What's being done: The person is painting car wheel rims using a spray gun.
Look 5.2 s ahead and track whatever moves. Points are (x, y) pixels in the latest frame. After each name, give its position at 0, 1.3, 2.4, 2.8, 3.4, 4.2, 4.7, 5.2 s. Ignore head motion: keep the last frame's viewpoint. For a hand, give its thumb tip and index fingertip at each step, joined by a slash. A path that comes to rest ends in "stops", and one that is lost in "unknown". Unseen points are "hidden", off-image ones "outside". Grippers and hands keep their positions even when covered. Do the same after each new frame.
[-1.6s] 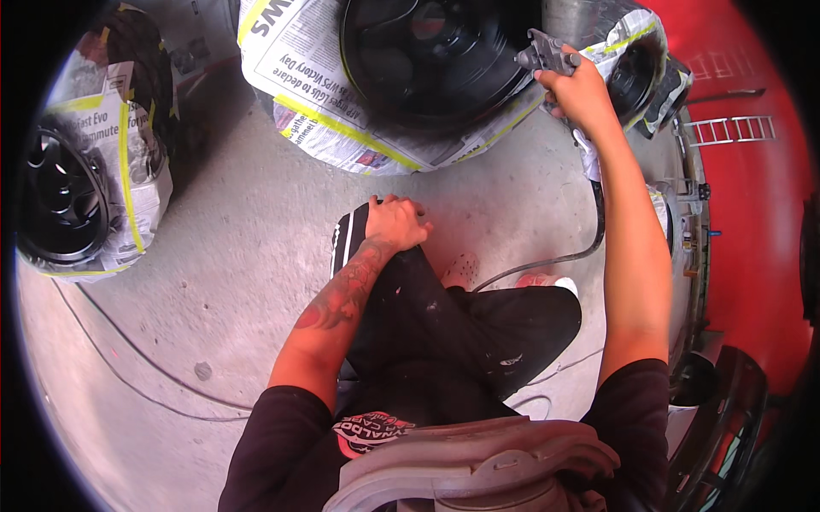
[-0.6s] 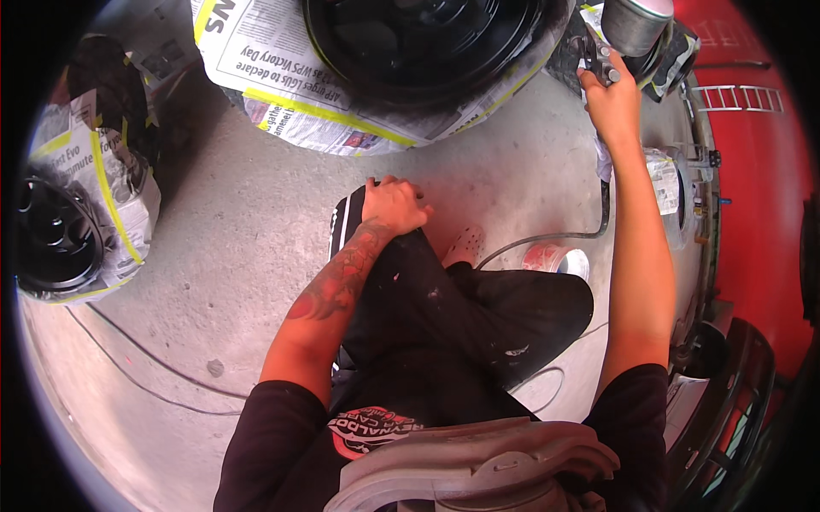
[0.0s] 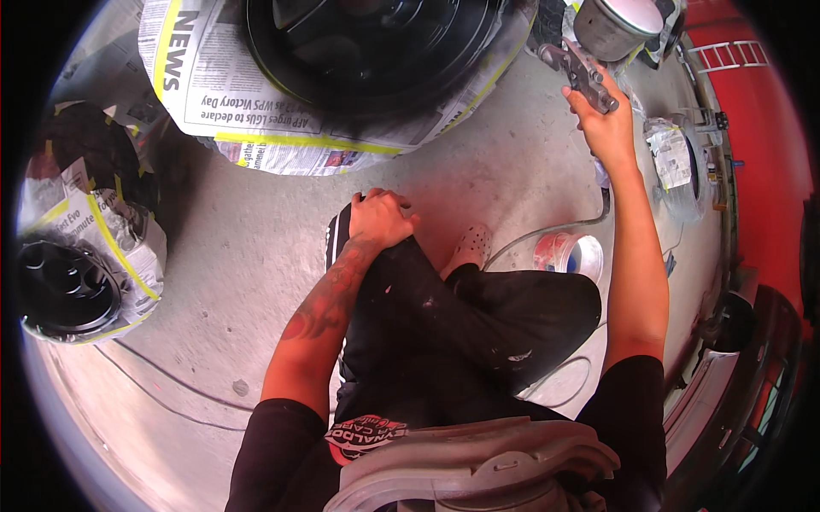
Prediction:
silver spray gun with paint cup and air hose: (584, 67) (490, 33) (448, 31) (493, 10) (463, 6) (511, 46) (491, 16) (546, 120)
left hand: (413, 220)/(403, 208) (397, 219)/(387, 212) (366, 228)/(358, 220) (355, 227)/(347, 221) (350, 229)/(339, 224) (375, 230)/(368, 222) (387, 227)/(378, 218) (400, 226)/(391, 217)
right hand: (561, 96)/(569, 66) (448, 96)/(451, 47) (421, 49)/(432, 30) (457, 25)/(471, 7) (460, 36)/outside (497, 65)/(491, 60) (463, 12)/(449, 13) (528, 145)/(530, 125)

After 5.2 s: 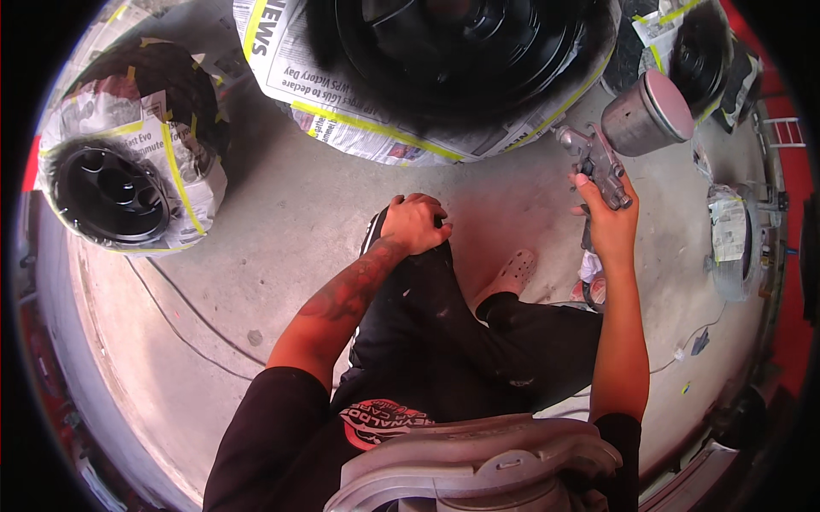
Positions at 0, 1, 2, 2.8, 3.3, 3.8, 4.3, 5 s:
silver spray gun with paint cup and air hose: (600, 154) (515, 94) (551, 28) (590, 40) (578, 43) (595, 14) (612, 30) (584, 120)
left hand: (447, 228)/(442, 218) (428, 222)/(422, 214) stops
right hand: (578, 175)/(585, 156) (490, 122)/(503, 90) (519, 49)/(537, 20) (573, 60)/(585, 27) (565, 72)/(571, 38) outside (587, 29)/(591, 16) (557, 138)/(572, 116)

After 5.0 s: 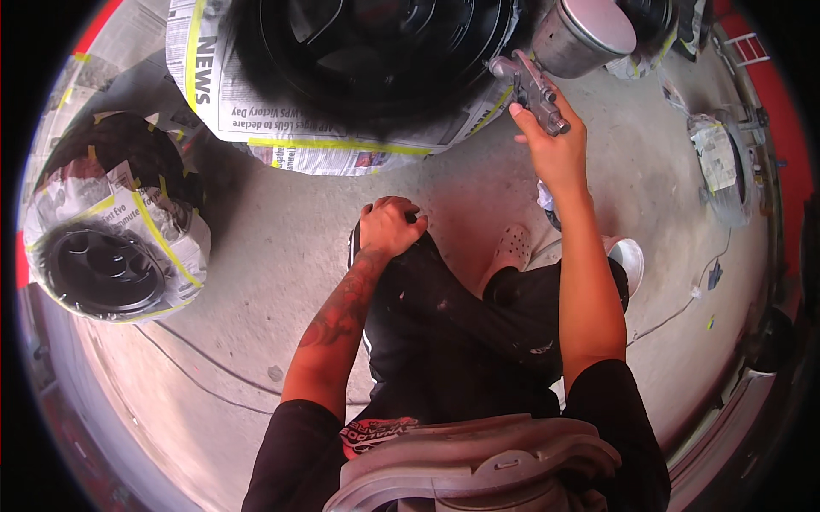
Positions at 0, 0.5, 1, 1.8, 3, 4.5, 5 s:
silver spray gun with paint cup and air hose: (538, 83) (500, 115) outside outside (495, 22) outside outside
right hand: (515, 108)/(525, 82) (493, 146)/(494, 106) outside (433, 21)/(449, 2) (474, 41)/(476, 23) outside outside

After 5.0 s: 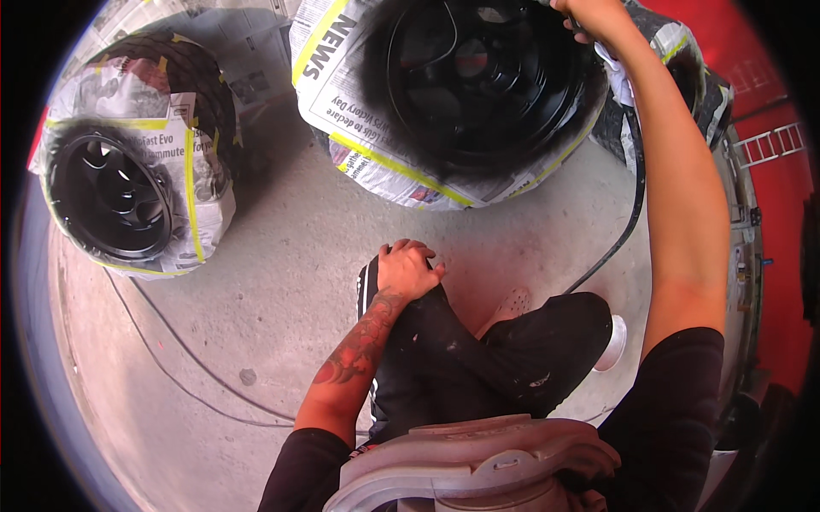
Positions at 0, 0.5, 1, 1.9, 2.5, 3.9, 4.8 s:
silver spray gun with paint cup and air hose: (574, 19) (581, 37) (490, 4) (452, 58) (466, 15) (449, 79) (453, 181)
left hand: (439, 269)/(430, 260) (439, 263)/(429, 255) (307, 322)/(294, 308) (303, 251)/(302, 241) (305, 251)/(304, 242) (305, 253)/(303, 244) (296, 254)/(293, 245)
right hand: (559, 4)/(561, 3) (558, 51)/(559, 46) (474, 27)/(488, 14) (424, 81)/(450, 67) (439, 44)/(456, 39) (416, 90)/(440, 79) (421, 183)/(449, 175)

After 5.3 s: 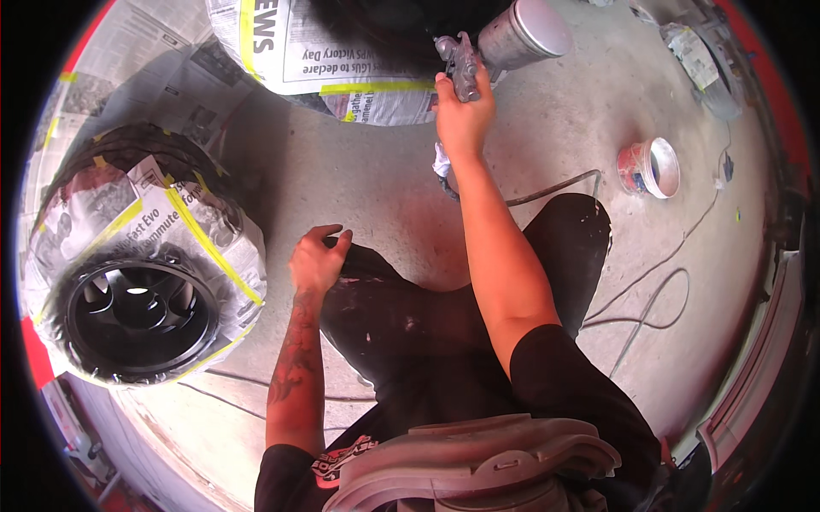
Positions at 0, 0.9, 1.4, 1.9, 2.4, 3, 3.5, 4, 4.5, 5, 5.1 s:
silver spray gun with paint cup and air hose: (466, 59) (453, 78) (466, 73) (553, 35) (533, 5) (528, 24) (525, 44) outside outside outside outside
left hand: (346, 235)/(334, 229) (383, 226)/(373, 216) (417, 222)/(407, 212) (481, 224)/(481, 200) (644, 226)/(638, 214) (641, 221)/(640, 211) (612, 228)/(616, 213) (604, 221)/(594, 192) (557, 271)/(543, 250) (539, 310)/(524, 290) (537, 315)/(524, 296)
right hand: (441, 79)/(462, 56) (427, 91)/(437, 76) (451, 86)/(458, 66) (545, 53)/(538, 39) (530, 14)/(522, 10) (526, 37)/(520, 22) (510, 59)/(520, 40) (556, 1)/outside outside stops

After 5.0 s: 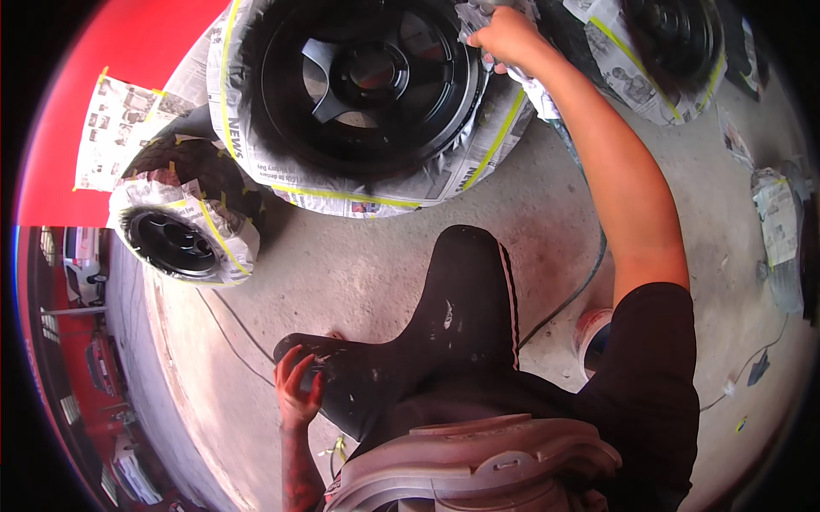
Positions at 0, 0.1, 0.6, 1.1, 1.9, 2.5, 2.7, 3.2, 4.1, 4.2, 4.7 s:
silver spray gun with paint cup and air hose: (482, 15) (481, 17) (493, 40) (489, 55) (479, 91) outside outside outside (352, 115) (372, 103) (333, 135)
left hand: (320, 377)/(311, 358) (319, 379)/(311, 361) (309, 402)/(299, 389) (314, 417)/(305, 404) (325, 346)/(307, 324) (280, 363)/(282, 341) (245, 389)/(248, 372) (207, 369)/(213, 357) (189, 370)/(197, 361) (188, 372)/(196, 363) (179, 370)/(186, 362)
right hand: (475, 35)/(490, 35) (473, 38)/(485, 39) (481, 60)/(481, 45) (480, 76)/(486, 50) (470, 119)/(475, 88) (351, 29)/(379, 9) (343, 7)/outside (324, 21)/(337, 22) (323, 142)/(348, 115) (347, 123)/(367, 97) (298, 154)/(338, 124)

